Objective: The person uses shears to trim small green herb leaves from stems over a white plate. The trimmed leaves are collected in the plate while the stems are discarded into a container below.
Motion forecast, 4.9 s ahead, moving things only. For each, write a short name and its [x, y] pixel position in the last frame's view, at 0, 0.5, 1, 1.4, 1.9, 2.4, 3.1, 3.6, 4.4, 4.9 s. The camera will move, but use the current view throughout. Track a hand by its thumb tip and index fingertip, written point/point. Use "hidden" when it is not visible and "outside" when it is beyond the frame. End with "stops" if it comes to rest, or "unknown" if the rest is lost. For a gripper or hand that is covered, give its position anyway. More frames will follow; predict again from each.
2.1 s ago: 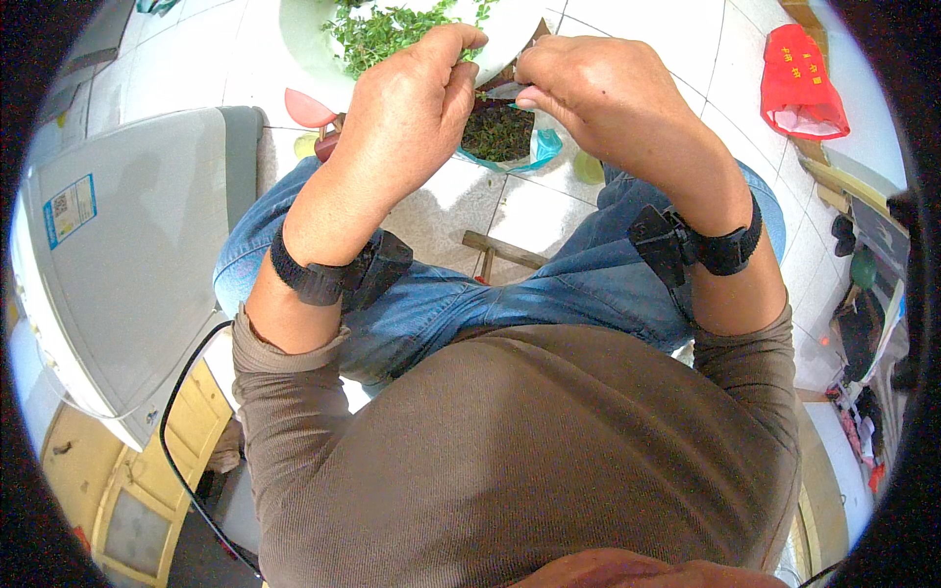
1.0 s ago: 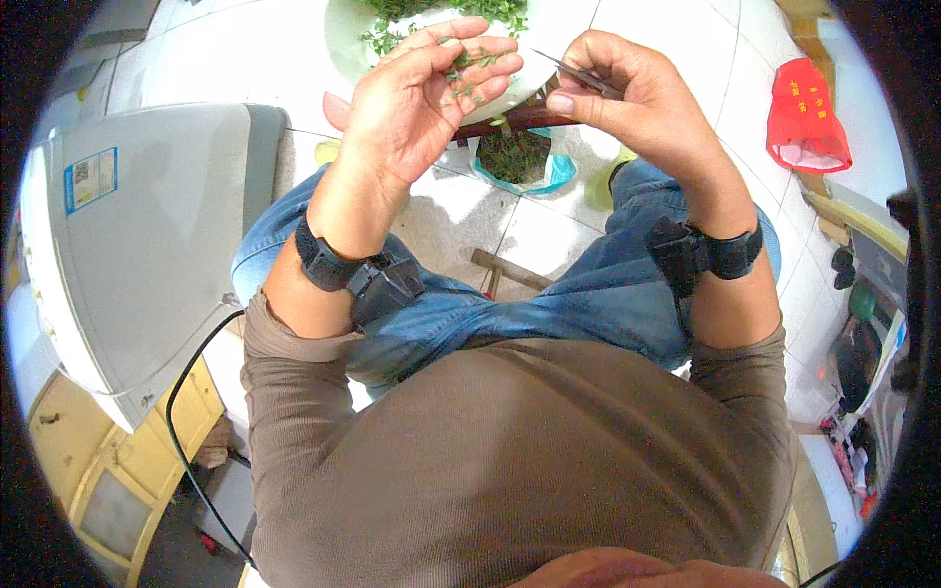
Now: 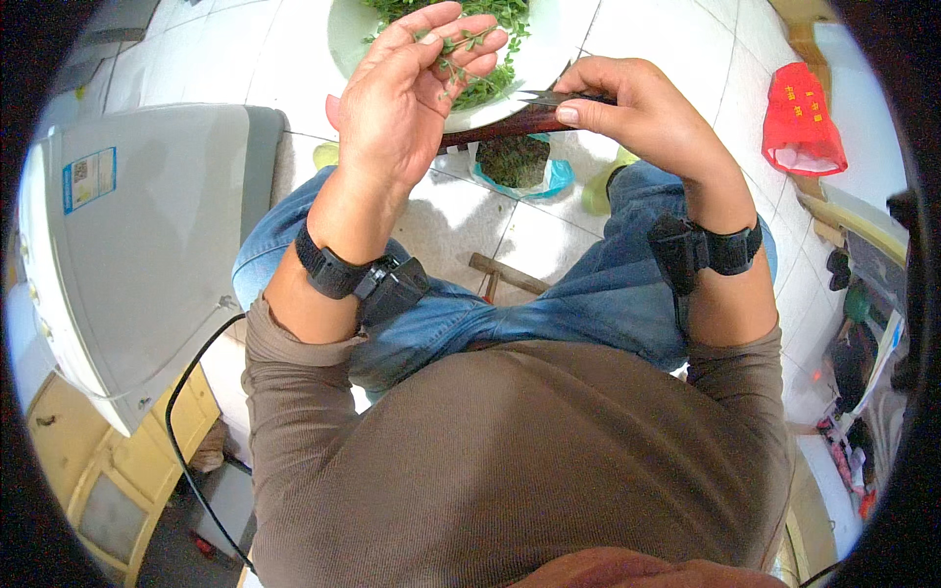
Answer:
small dark metal shears: [566, 98] [556, 110] [562, 112] [607, 85] [583, 71] [573, 69] [565, 57] [561, 46] [559, 81] [555, 98]
thin herb sprig with sparse leaves: [460, 51] [485, 72] [494, 78] [479, 76] [499, 80] [517, 102] [523, 96] [500, 93] [492, 102] [498, 123]
left hand: [430, 37]/[455, 11] [459, 46]/[487, 17] [470, 50]/[497, 21] [451, 47]/[491, 20] [466, 71]/[511, 25] [502, 85]/[524, 49] [533, 95]/[546, 94] [509, 77]/[523, 89] [499, 77]/[519, 93] [509, 100]/[527, 115]
right hand: [560, 112]/[563, 104] [556, 125]/[561, 115] [560, 126]/[570, 117] [593, 115]/[592, 93] [568, 86]/[550, 46] [558, 90]/[545, 49] [544, 74]/[536, 62] [562, 74]/[557, 55] [547, 99]/[545, 88] [548, 115]/[546, 108]

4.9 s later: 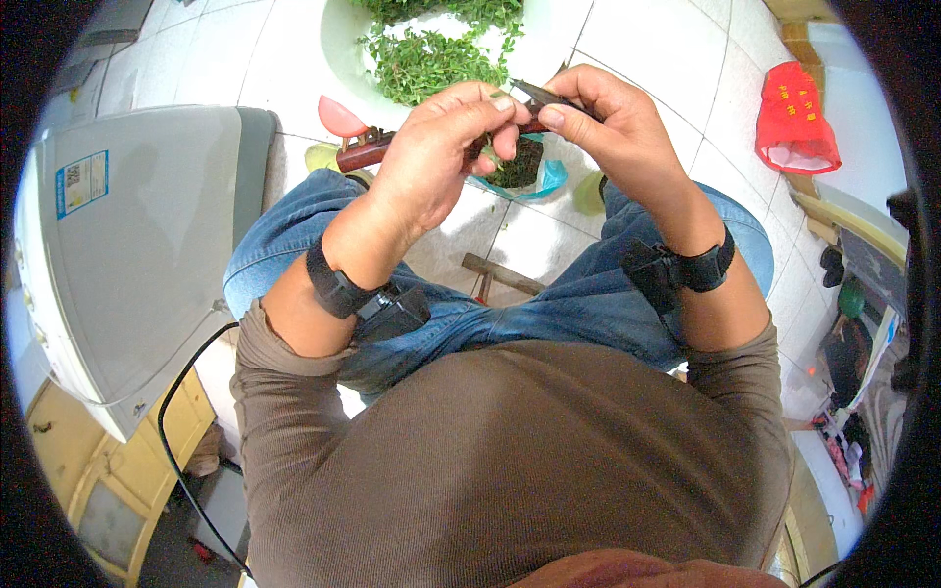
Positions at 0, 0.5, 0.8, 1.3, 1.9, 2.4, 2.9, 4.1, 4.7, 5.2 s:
small dark metal shears: [550, 100] [533, 190] [555, 167] hidden hidden [532, 154] [563, 45] [486, 12] outside outside
thin herb sprig with sparse leaves: [493, 125] [504, 217] [503, 204] hidden hidden hidden hidden hidden hidden hidden
leafy green herb sprig: hidden hidden hidden hidden hidden hidden hidden [389, 32] [435, 8] [438, 7]
left hand: [504, 102]/[522, 117] [518, 197]/[525, 212] [517, 187]/[525, 200] [471, 35]/[485, 39] outside outside [467, 101]/[457, 94] [345, 25]/[383, 20] [337, 16]/[355, 4] [340, 18]/outside
right hand: [543, 116]/[541, 110] [539, 197]/[545, 201] [552, 176]/[564, 172] [554, 162]/[555, 147] [546, 161]/[545, 143] [559, 162]/[559, 140] [542, 68]/[538, 51] [454, 41]/[446, 24] [506, 4]/outside [525, 1]/outside

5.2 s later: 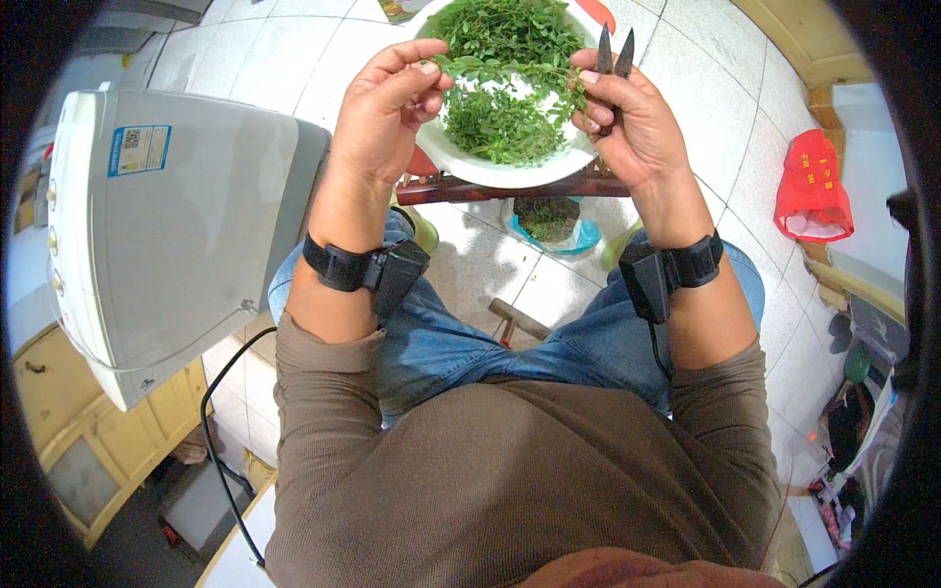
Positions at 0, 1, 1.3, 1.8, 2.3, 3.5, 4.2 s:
small dark metal shears: [610, 76] [567, 95] [591, 84] [619, 77] [630, 78] [580, 106] [575, 116]
leafy green herb sprig: [515, 73] [511, 103] [530, 103] [552, 89] [585, 97] [539, 124] [538, 140]
left hand: [430, 66]/[442, 46] [471, 85]/[466, 57] [484, 108]/[485, 64] [495, 120]/[495, 72] [465, 93]/[471, 56] [492, 94]/[504, 85] [512, 131]/[511, 127]
right hand: [588, 80]/[572, 60] [538, 104]/[533, 101] [563, 82]/[556, 75] [598, 66]/[585, 60] [613, 65]/[596, 61] [542, 108]/[533, 104] [536, 125]/[534, 124]

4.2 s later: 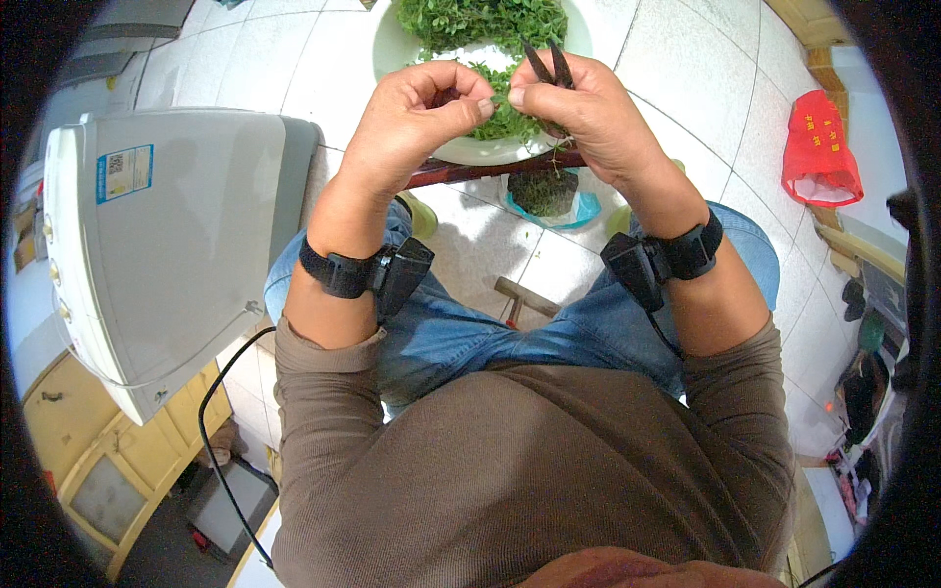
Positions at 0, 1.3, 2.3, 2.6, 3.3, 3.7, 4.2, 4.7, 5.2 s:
small dark metal shears: [556, 82] [554, 84] [571, 70] [584, 69] [571, 69] [561, 79] [569, 75] [562, 79] [546, 88]
leafy green herb sprig: [518, 112] [516, 116] [550, 103] [558, 95] [528, 95] [481, 95] [460, 85] [439, 87] [403, 83]
left hand: [488, 105]/[488, 101] [487, 114]/[482, 103] outside [485, 42]/[505, 45] [477, 79]/[486, 82] [444, 56]/[456, 59] [419, 50]/[445, 52] [423, 66]/[442, 52] [395, 64]/[409, 47]
right hand: [513, 96]/[512, 96] [511, 102]/[512, 102] [539, 70]/[532, 81] [565, 54]/[538, 68] [559, 72]/[526, 59] [538, 87]/[514, 76] [534, 92]/[522, 67] [535, 98]/[520, 73] [520, 121]/[509, 90]

